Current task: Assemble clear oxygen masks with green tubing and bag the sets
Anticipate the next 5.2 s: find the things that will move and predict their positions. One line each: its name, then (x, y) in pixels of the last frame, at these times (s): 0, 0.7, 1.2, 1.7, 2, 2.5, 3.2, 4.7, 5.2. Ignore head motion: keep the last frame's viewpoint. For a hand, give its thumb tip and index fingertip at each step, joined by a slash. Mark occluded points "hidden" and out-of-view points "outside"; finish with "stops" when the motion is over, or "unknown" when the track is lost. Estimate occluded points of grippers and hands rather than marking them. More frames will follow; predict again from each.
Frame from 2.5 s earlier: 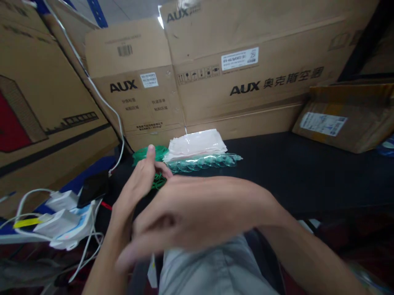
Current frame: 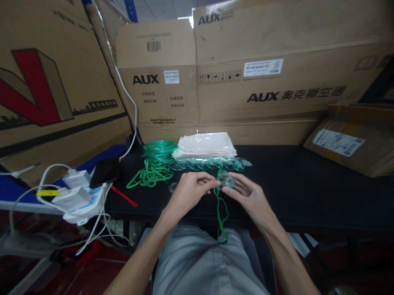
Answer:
clear green-tinted oxygen mask: (227, 181) (225, 184) (245, 173) (228, 179) (224, 181) (223, 180) (223, 187) (226, 183) (225, 188)
green elastic strap: (220, 208) (211, 208) (211, 204) (147, 170) hidden hidden hidden hidden hidden
left hand: (222, 182)/(219, 186) (219, 183)/(217, 187) (215, 181)/(211, 187) (150, 156)/(145, 158) (157, 157)/(151, 160) (218, 172)/(218, 181) (221, 183)/(220, 182) (224, 182)/(222, 185) (225, 187)/(227, 179)
right hand: (224, 189)/(224, 175) (222, 191)/(221, 177) (238, 175)/(241, 168) (224, 182)/(225, 173) (222, 186)/(222, 174) (223, 183)/(221, 173) (224, 185)/(218, 180) (227, 184)/(220, 175) (227, 182)/(220, 178)

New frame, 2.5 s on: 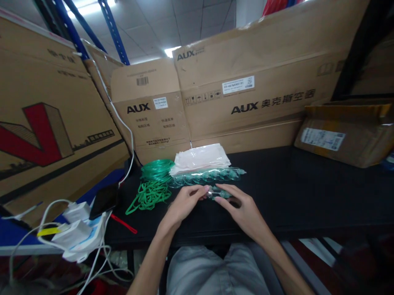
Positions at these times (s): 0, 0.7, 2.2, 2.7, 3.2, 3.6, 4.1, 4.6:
clear green-tinted oxygen mask: (217, 193) (217, 201) (220, 197) (220, 202) (222, 203) (221, 200) (220, 201) (226, 195)
left hand: (210, 187)/(213, 195) (214, 198)/(214, 196) (217, 196)/(217, 199) (219, 200)/(220, 192) (217, 208)/(218, 196) (216, 205)/(219, 194) (184, 201)/(182, 197) (177, 213)/(180, 201)
right hand: (217, 197)/(215, 186) (218, 199)/(212, 194) (221, 197)/(213, 190) (221, 196)/(215, 192) (221, 197)/(217, 197) (219, 200)/(216, 194) (217, 200)/(216, 196) (225, 193)/(222, 187)

